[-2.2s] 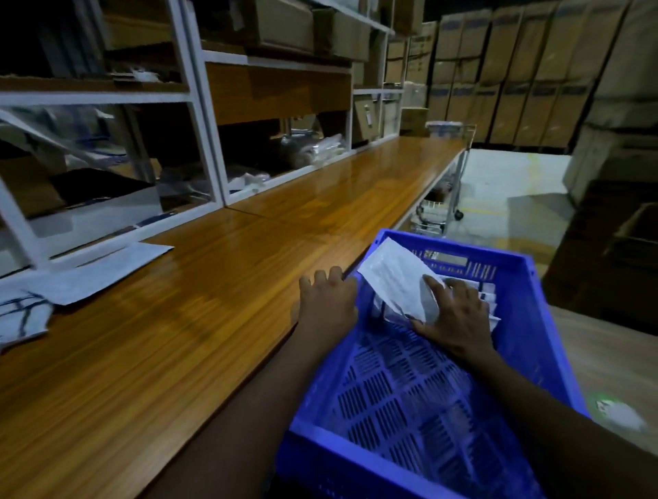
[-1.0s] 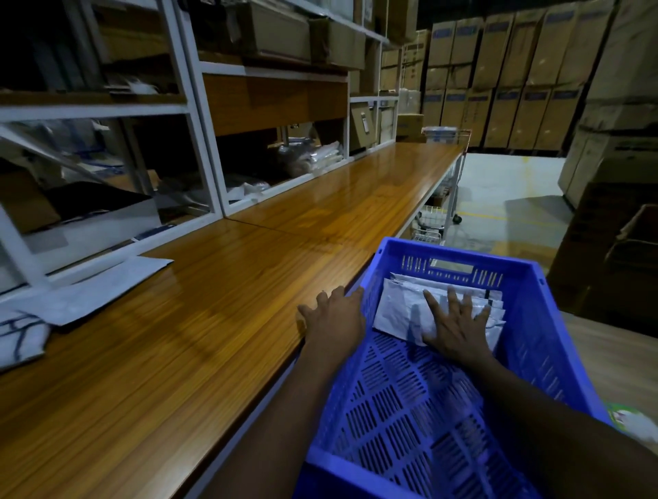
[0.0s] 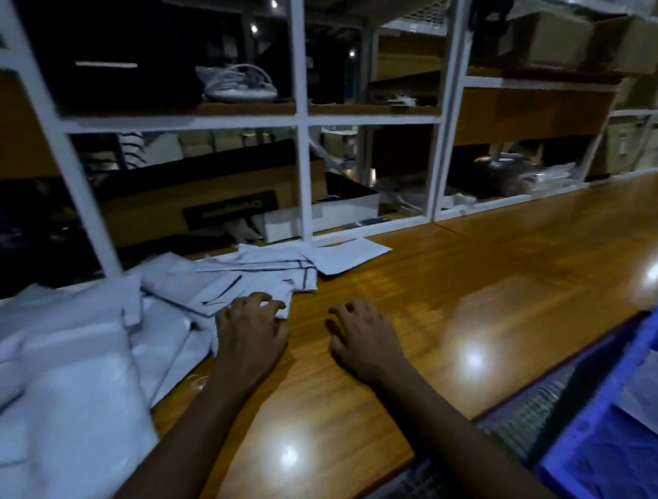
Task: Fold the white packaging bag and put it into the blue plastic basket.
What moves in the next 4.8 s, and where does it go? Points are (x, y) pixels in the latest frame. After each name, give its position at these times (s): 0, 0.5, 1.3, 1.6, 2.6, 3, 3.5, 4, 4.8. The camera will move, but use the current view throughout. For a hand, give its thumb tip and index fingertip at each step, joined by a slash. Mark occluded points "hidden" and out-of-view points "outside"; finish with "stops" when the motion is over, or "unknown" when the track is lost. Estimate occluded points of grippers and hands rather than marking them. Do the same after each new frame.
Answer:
white packaging bag with black stripe: (252, 293) (257, 293) (295, 320) (294, 321) (347, 330) (358, 336) stops
left hand: (279, 326)/(279, 315) (246, 305)/(240, 288) (336, 314)/(337, 318) (303, 325)/(299, 300) (304, 322)/(293, 300) (277, 325)/(266, 323) (328, 329)/(326, 305) (327, 329)/(325, 310) (323, 322)/(323, 312)
right hand: (331, 331)/(332, 312) (333, 313)/(338, 292) (363, 290)/(359, 286) (333, 333)/(339, 298) (336, 327)/(328, 308) (344, 329)/(336, 325) (342, 326)/(333, 313) (338, 326)/(334, 302) (364, 318)/(375, 307)

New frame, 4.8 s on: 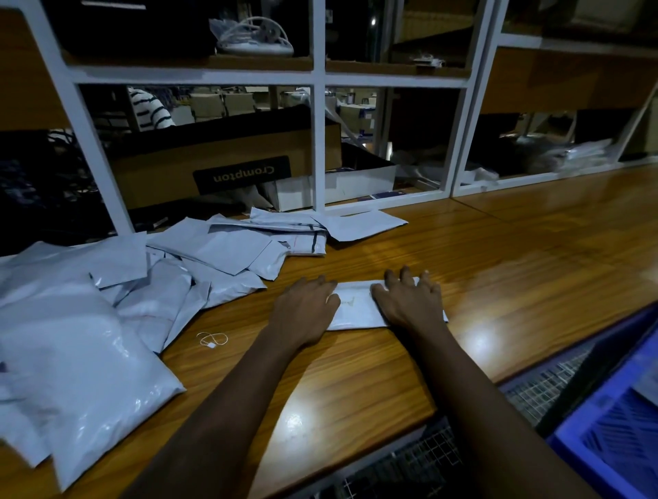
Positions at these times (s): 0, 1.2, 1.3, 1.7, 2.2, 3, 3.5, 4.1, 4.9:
white packaging bag with black stripe: (368, 305) (368, 310) (368, 309) (367, 316) (368, 319) (367, 315) stops
left hand: (333, 288)/(333, 279) (334, 294)/(337, 288) (333, 293)/(337, 287) (359, 297)/(345, 294) (346, 292)/(337, 292) (352, 299)/(342, 290) (341, 305)/(341, 284) (345, 324)/(341, 292) (332, 321)/(329, 288)
right hand: (375, 287)/(387, 278) (367, 297)/(371, 281) (376, 289)/(382, 274) (371, 294)/(382, 275) (353, 292)/(357, 270) (350, 312)/(350, 281) (356, 298)/(355, 289) (354, 307)/(350, 284) (383, 296)/(402, 283)

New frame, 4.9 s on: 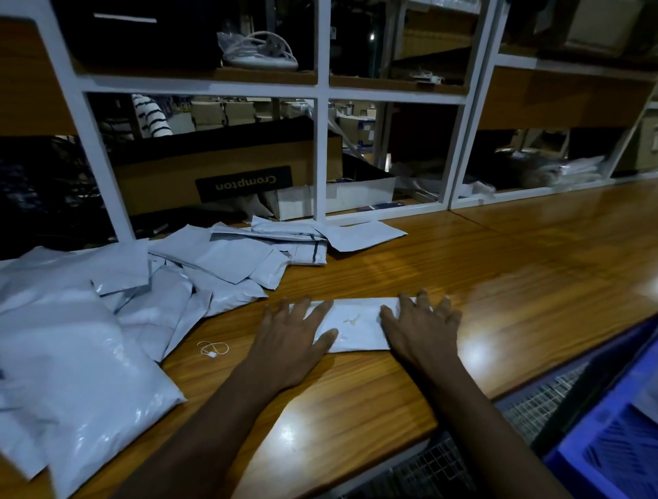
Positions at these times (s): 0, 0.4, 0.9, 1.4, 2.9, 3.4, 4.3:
white packaging bag with black stripe: (368, 324) (363, 324) (357, 327) (362, 333) outside outside outside
left hand: (334, 332)/(330, 298) (333, 325)/(337, 302) (320, 341)/(311, 301) (313, 330)/(313, 293) (553, 326)/(545, 314) (554, 326)/(547, 310) (538, 318)/(538, 311)
right hand: (384, 307)/(402, 294) (356, 330)/(346, 304) (371, 318)/(373, 297) (335, 361)/(332, 301) outside outside outside

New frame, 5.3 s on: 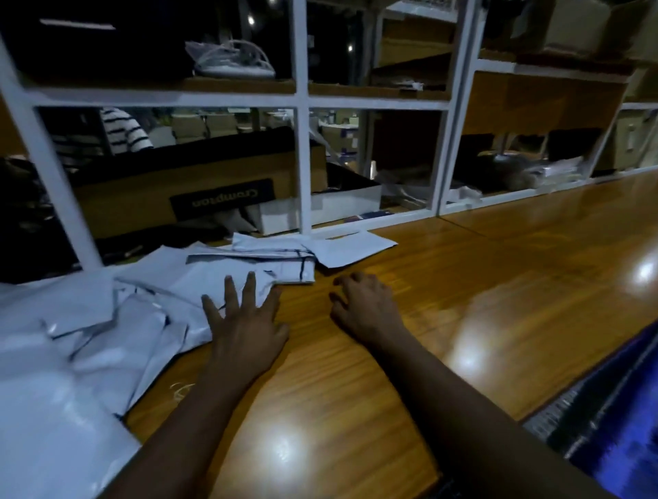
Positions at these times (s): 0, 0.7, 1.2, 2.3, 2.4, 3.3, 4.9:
flat white packaging bag: (350, 248) (350, 257) (340, 311) (358, 331) (356, 327) (353, 329) (356, 334)
left hand: (283, 334)/(275, 297) (284, 319)/(279, 279) (319, 336)/(316, 313) (362, 330)/(367, 301) (359, 327)/(362, 297) (353, 323)/(343, 297) (327, 337)/(317, 315)
right hand: (333, 297)/(335, 280) (334, 275)/(337, 280) (333, 297)/(337, 284) (370, 326)/(372, 296) (367, 324)/(369, 295) (368, 327)/(374, 299) (378, 322)/(392, 307)

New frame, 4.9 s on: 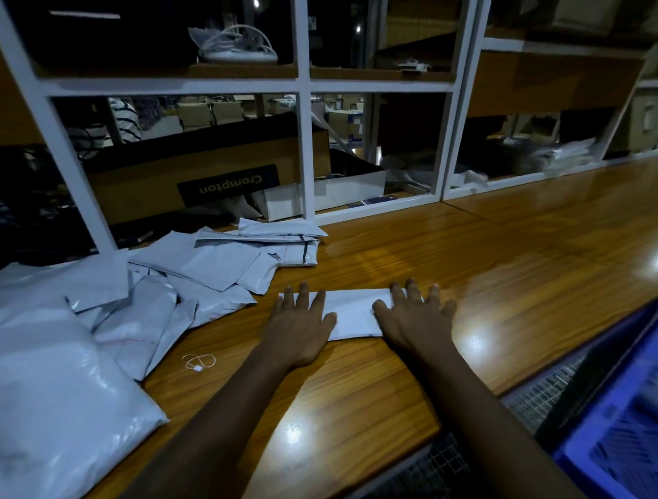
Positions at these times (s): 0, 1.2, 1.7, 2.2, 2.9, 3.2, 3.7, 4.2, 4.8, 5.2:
left hand: (328, 315)/(320, 296) (332, 319)/(326, 291) (361, 314)/(364, 289) (374, 306)/(372, 284) (351, 306)/(348, 283) (348, 306)/(343, 282) (321, 310)/(309, 285) (341, 330)/(333, 296) (346, 315)/(332, 287) (327, 323)/(327, 300)
right hand: (377, 301)/(392, 288) (382, 307)/(390, 292) (376, 322)/(386, 332) (380, 303)/(388, 290) (359, 313)/(354, 289) (358, 311)/(360, 294) (385, 300)/(407, 283) (356, 325)/(368, 295) (377, 307)/(385, 318) (367, 345)/(370, 318)

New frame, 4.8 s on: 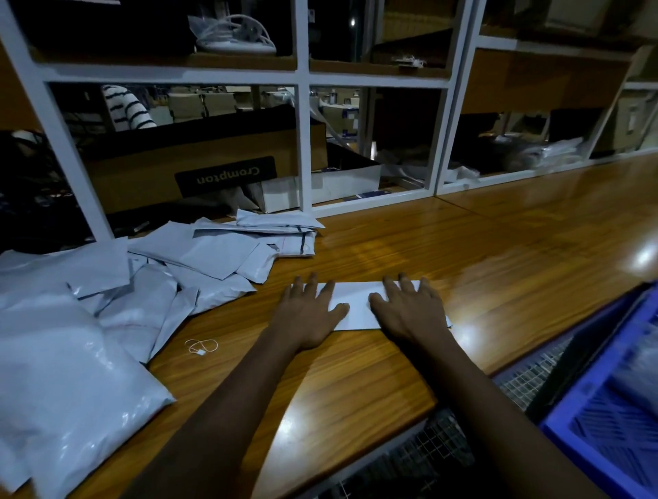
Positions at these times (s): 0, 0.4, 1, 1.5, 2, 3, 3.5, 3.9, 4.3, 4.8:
flat white packaging bag: (362, 306) (361, 310) (363, 312) (456, 284) outside outside outside outside outside hidden
left hand: (343, 303)/(329, 276) (326, 311)/(325, 289) (324, 308)/(328, 289) (368, 293)/(369, 270) (530, 307)/(525, 297) (534, 303)/(529, 289) (531, 296)/(529, 288) (472, 288)/(476, 277) (321, 284)/(323, 274) (275, 285)/(267, 255)
right hand: (374, 295)/(380, 307) (364, 330)/(367, 306) (353, 340)/(360, 284) (410, 311)/(421, 251) (616, 331)/outside (654, 419)/outside outside (613, 286)/(630, 254) (396, 259)/(403, 222) (311, 276)/(316, 259)

